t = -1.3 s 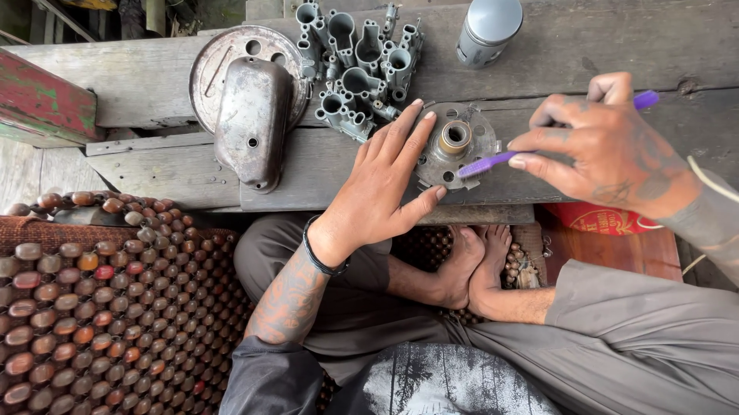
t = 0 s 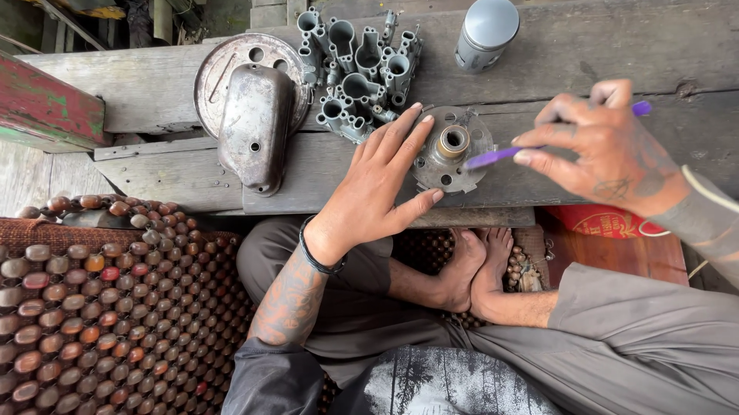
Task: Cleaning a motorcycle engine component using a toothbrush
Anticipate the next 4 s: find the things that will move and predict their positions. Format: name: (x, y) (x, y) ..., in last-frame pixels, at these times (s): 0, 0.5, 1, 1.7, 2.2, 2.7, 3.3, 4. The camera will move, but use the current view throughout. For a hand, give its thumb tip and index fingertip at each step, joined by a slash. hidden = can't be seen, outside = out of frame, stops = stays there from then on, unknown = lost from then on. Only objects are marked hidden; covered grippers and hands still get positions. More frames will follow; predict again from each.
purple toothbrush: (557, 137) (562, 139) (575, 118) (571, 127) (570, 130) (563, 136) (577, 122) (571, 130)
left hand: (437, 196)/(429, 120) (437, 196)/(425, 118) (436, 195)/(425, 119) (432, 195)/(420, 121) (423, 182)/(423, 121) (449, 200)/(426, 119) (433, 192)/(433, 128) (426, 190)/(436, 127)
right hand: (525, 156)/(524, 144) (528, 160)/(526, 152) (533, 144)/(533, 134) (531, 153)/(531, 141) (530, 152)/(529, 140) (525, 156)/(524, 142) (534, 143)/(535, 131) (528, 149)/(528, 137)

